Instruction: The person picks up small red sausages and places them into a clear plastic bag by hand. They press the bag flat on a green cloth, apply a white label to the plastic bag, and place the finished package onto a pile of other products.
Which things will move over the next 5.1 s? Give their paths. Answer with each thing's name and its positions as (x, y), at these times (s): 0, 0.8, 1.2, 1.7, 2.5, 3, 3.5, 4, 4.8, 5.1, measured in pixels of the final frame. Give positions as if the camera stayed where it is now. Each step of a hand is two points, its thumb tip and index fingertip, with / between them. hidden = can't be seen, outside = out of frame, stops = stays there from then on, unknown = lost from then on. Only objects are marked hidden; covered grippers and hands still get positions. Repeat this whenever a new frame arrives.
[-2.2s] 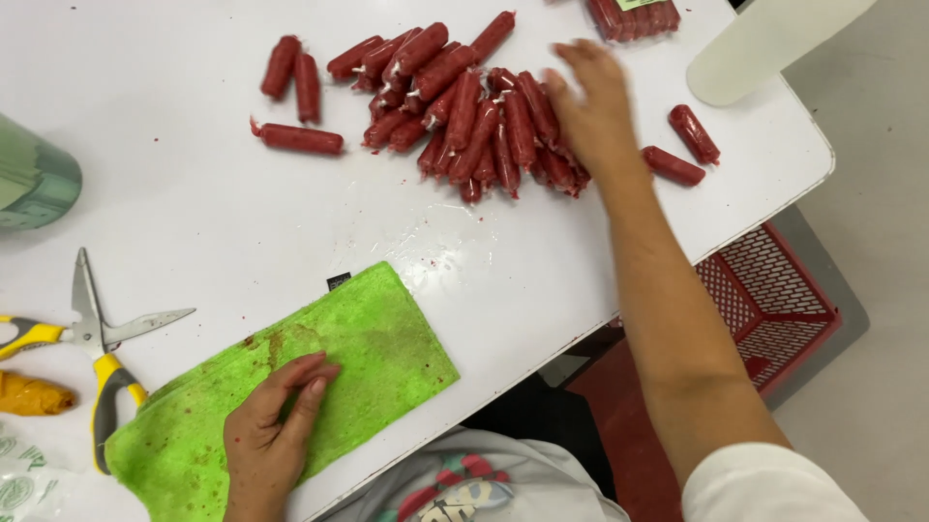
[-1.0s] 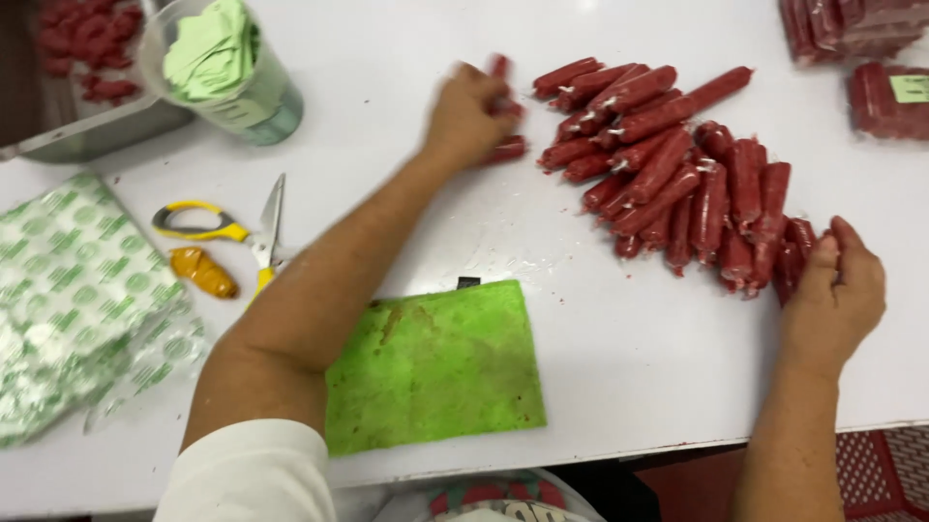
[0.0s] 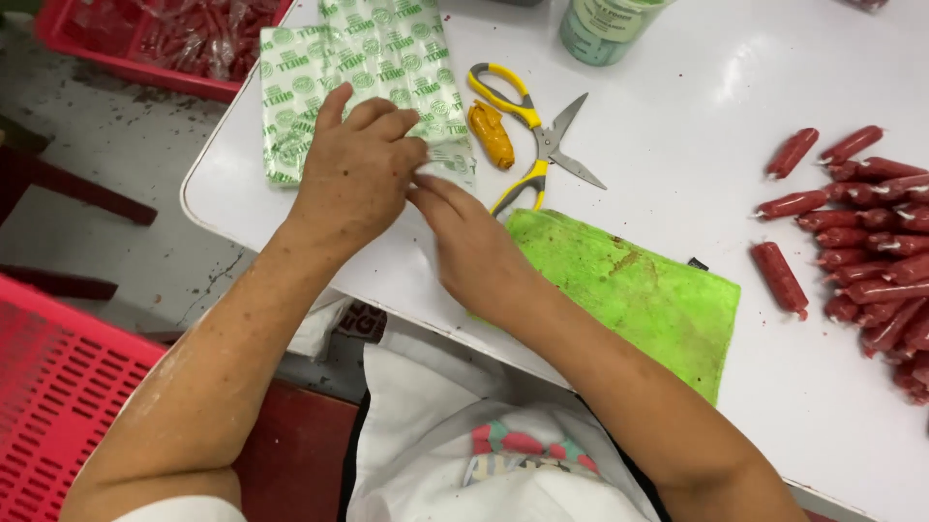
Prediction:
clear plastic bag: hidden (666, 363) (848, 404) (844, 388) (836, 389) (843, 392) (853, 397) (848, 391) (849, 407) (854, 405)
small red sausage: (791, 152) (791, 152) (791, 152) (791, 152) (791, 152) (762, 252) (703, 300) (703, 300) hidden hidden
small red sausage: (791, 204) (791, 204) (791, 204) (817, 209) (797, 277) (779, 337) (779, 337) (779, 337) hidden hidden
small red sausage: (780, 278) (780, 278) (780, 278) (780, 278) (780, 278) (780, 278) (780, 278) (780, 278) (685, 310) (703, 324)
small red sausage: (851, 145) (851, 145) (851, 145) (851, 145) (851, 145) (851, 145) (851, 145) (755, 178) (708, 276) (693, 283)
green-printed pack of plastic bags: (363, 90) (399, 119) stops
left hand: (402, 157)/(414, 158) (581, 375)/(579, 370) (818, 425)/(734, 409) (825, 236)/(862, 209) (883, 322)/(921, 285) (810, 267)/(832, 248) (800, 260)/(798, 238) (732, 191)/(773, 145) (690, 329)/(722, 283) (684, 347)/(739, 329)
right hand: (454, 231)/(406, 187) (757, 357)/(752, 341) (763, 424)/(823, 401) (760, 440)/(782, 412) (778, 421)/(766, 423) (790, 439)/(780, 409) (793, 432)/(791, 410) (780, 426)/(778, 406) (783, 449)/(780, 415) (782, 446)/(784, 418)

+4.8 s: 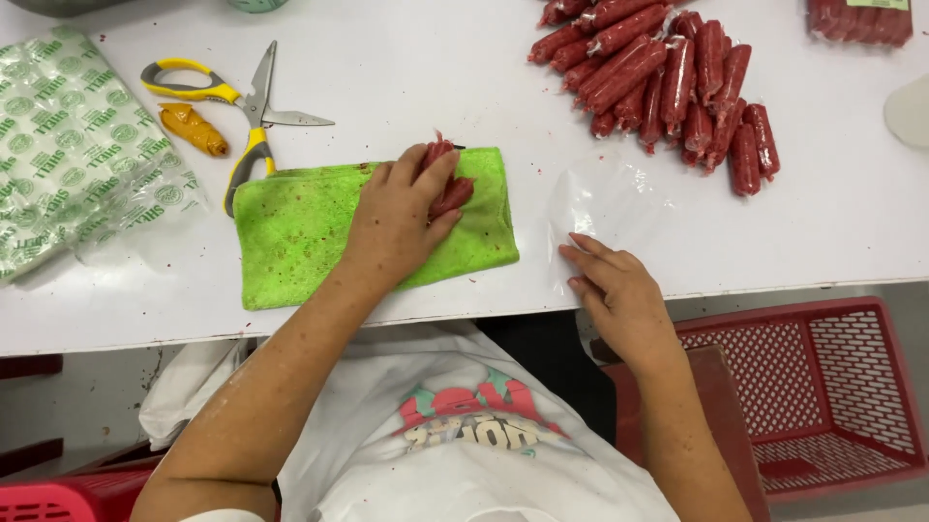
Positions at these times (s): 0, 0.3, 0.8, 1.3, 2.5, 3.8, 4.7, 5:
clear plastic bag: (610, 210) (613, 207) (611, 205) (625, 201) (620, 208) (613, 183) (447, 121) (509, 151)
small red sausage: hidden hidden (433, 197) (440, 195) (440, 195) (403, 172) (292, 160) (292, 165)
small red sausage: hidden hidden (464, 216) (451, 223) (451, 223) (410, 180) (315, 185) (309, 195)
small red sausage: (451, 197) (465, 203) (485, 232) (478, 239) (478, 239) (421, 187) hidden hidden
small red sausage: (433, 157) (413, 171) (413, 171) (464, 113) (528, 126) stops
small red sausage: hidden hidden hidden outside (423, 180) (404, 147) (279, 174) (276, 179)
left hand: (455, 213)/(454, 156) (454, 233)/(472, 192) (503, 278)/(501, 244) (452, 139)/(465, 100) (437, 209)/(434, 150) (421, 208)/(415, 145) (298, 194)/(260, 149) (283, 202)/(260, 150)
right hand: (576, 279)/(562, 250) (575, 277)/(568, 250) (573, 275)/(564, 251) (584, 267)/(574, 247) (576, 270)/(573, 253) (618, 265)/(605, 207) (482, 218)/(442, 162) (554, 224)/(545, 148)

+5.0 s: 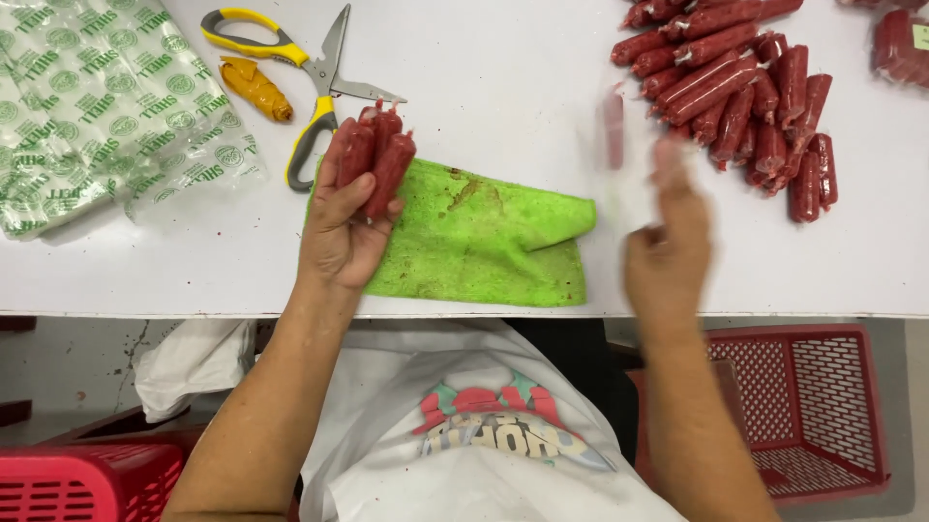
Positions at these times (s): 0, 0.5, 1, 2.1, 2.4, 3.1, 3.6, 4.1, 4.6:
clear plastic bag: (617, 152) (480, 165) (527, 184) (518, 228) (482, 240) (477, 223) (473, 224) (473, 230) (515, 231)
small red sausage: (382, 141) (475, 305) (457, 275) (521, 235) (496, 230) (495, 213) (489, 200) (486, 201) (531, 200)
small red sausage: (389, 174) hidden hidden hidden hidden hidden (492, 239) (499, 236) (535, 236)
small red sausage: hidden hidden hidden hidden (525, 242) (507, 251) (506, 253) (511, 255) (548, 254)
small red sausage: (824, 170) (824, 170) (824, 170) (824, 170) (824, 170) (824, 170) (824, 170) (832, 153) (826, 198)
small red sausage: (356, 152) hidden hidden (510, 215) (488, 202) (479, 200) (468, 187) (467, 185) (511, 185)
left hand: (372, 178)/(346, 120) (453, 360)/(476, 270) (488, 305)/(458, 236) (507, 285)/(541, 209) (471, 300)/(459, 206) (497, 266)/(495, 229) (462, 273)/(486, 224) (361, 285)/(384, 249) (421, 228)/(439, 196)
right hand: (648, 231)/(666, 154) (480, 315)/(446, 224) (509, 294)/(466, 234) (480, 329)/(429, 275) (551, 231)/(559, 197) (523, 232)/(510, 218) (526, 230)/(518, 207) (825, 184)/(821, 169) (831, 187)/(841, 172)

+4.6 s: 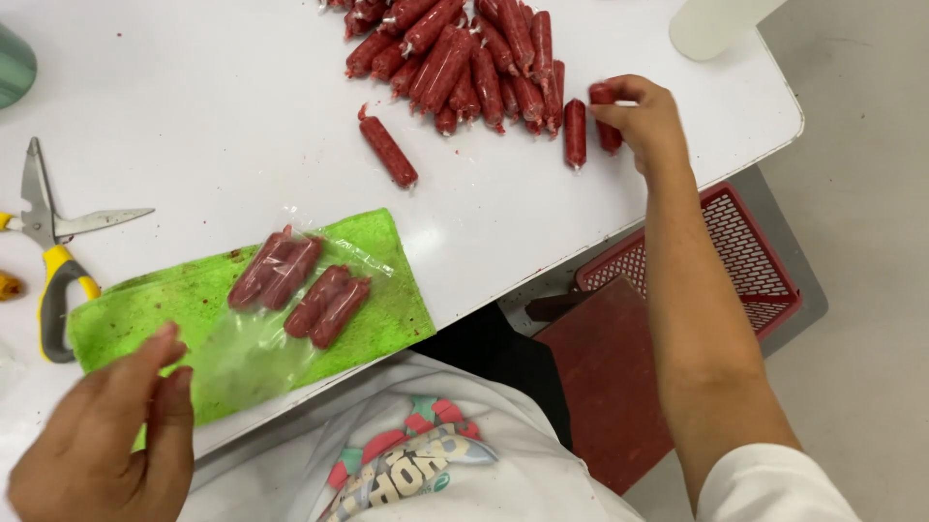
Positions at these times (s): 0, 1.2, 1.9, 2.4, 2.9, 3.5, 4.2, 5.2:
clear plastic bag: (290, 309) (282, 294) (292, 288) (310, 299) (299, 314) (324, 302) (261, 317) (248, 306)
small red sausage: (292, 271) (258, 269) (264, 260) (278, 288) (255, 302) (287, 282) hidden (263, 271)
small red sausage: (316, 302) (292, 304) (315, 266) (323, 270) (308, 294) (333, 290) hidden (287, 315)
small red sausage: (340, 312) (318, 314) (337, 277) (347, 266) (333, 293) (356, 292) hidden (295, 337)
small red sausage: (605, 116) (311, 279) (322, 248) (327, 259) (309, 282) (326, 279) hidden (318, 288)
small red sausage: (260, 268) (227, 265) (233, 263) (257, 311) (224, 310) (259, 274) hidden (248, 250)
left hand: (171, 365)/(170, 326) (287, 328)/(285, 291) (263, 351)/(251, 360) (308, 383)/(304, 396) (336, 363)/(307, 336) (316, 315)/(303, 313) (222, 316)/(177, 278) outside
right hand: (592, 112)/(593, 95) (335, 263)/(306, 209) (322, 269)/(297, 151) (300, 329)/(275, 318) (368, 366)/(363, 363) (334, 400)/(336, 390) (283, 351)/(275, 265) (307, 309)/(289, 242)

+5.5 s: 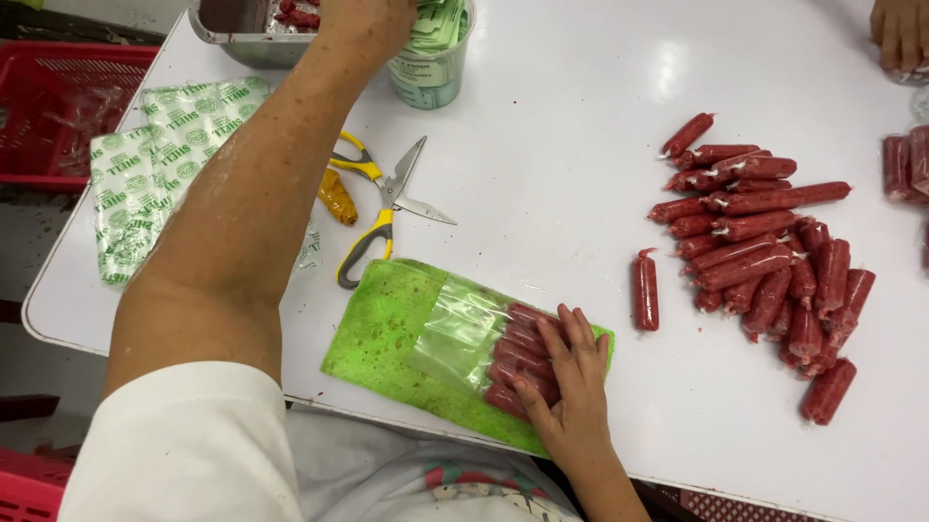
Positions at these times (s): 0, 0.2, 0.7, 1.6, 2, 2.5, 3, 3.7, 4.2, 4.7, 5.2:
clear plastic bag: (489, 348) (487, 348) (492, 353) (497, 352) (516, 388) (552, 436) (549, 425) (849, 291) outside outside outside
pale printed label: hidden hidden (437, 336) (525, 357) hidden hidden hidden (850, 289) outside outside outside
left hand: (386, 74)/(377, 63) (391, 138)/(387, 122) (424, 338)/(421, 324) (443, 365)/(444, 349) (460, 417)/(455, 367) (496, 441)/(513, 433) (505, 436)/(548, 415) (431, 394)/(407, 333) unknown
right hand: (519, 379)/(540, 323) (496, 402)/(545, 318) (503, 433)/(549, 318) (517, 288)/(505, 268) (552, 351)/(557, 344) (594, 427)/(601, 420) (572, 410)/(605, 338) (919, 290)/outside outside outside (889, 251)/outside

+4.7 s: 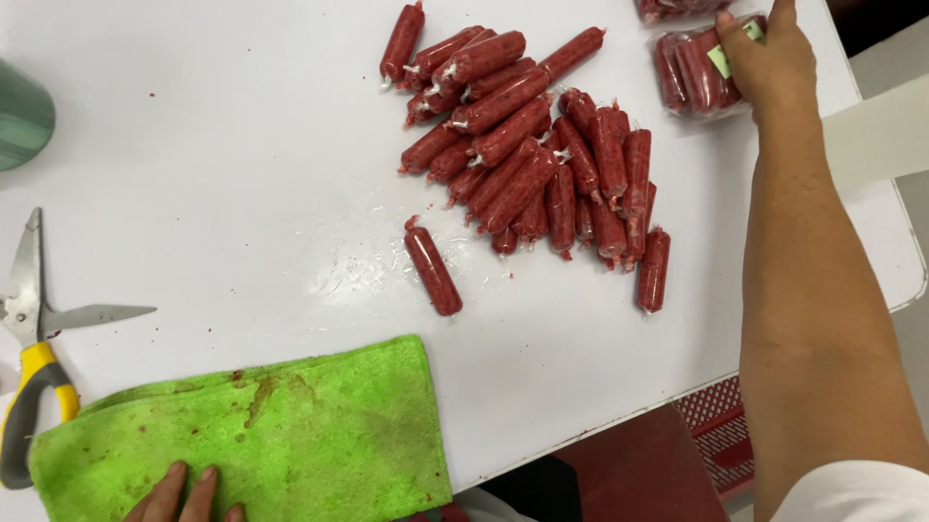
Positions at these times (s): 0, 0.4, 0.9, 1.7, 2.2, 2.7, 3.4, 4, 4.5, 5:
clear plastic bag: (711, 67) (703, 57) (697, 54) hidden hidden (720, 68) stops
clear plastic bag: hidden hidden hidden hidden hidden outside (718, 442) (890, 423) (686, 363) (657, 395)
pale printed label: (730, 52) (740, 34) (736, 31) hidden hidden hidden hidden hidden hidden (804, 103)
small red sausage: (433, 268) (433, 268) (433, 268) (433, 268) (433, 268) (433, 268) (437, 270) (439, 298) (440, 320) hidden
small red sausage: hidden hidden hidden hidden hidden hidden hidden (537, 167) (344, 267) (284, 296)
left hand: (235, 509)/(209, 470) (232, 506)/(212, 469) (224, 508)/(210, 480) outside outside outside (489, 309)/(444, 244) (541, 212)/(547, 166) (351, 307)/(367, 280) (435, 325)/(435, 304)
right hand: (725, 13)/(759, 14) (658, 93)/(713, 18) (648, 102)/(710, 14) outside outside outside/(329, 513) (779, 477)/(770, 510) (879, 447)/(886, 435) (704, 410)/(680, 400) (633, 424)/(635, 420)

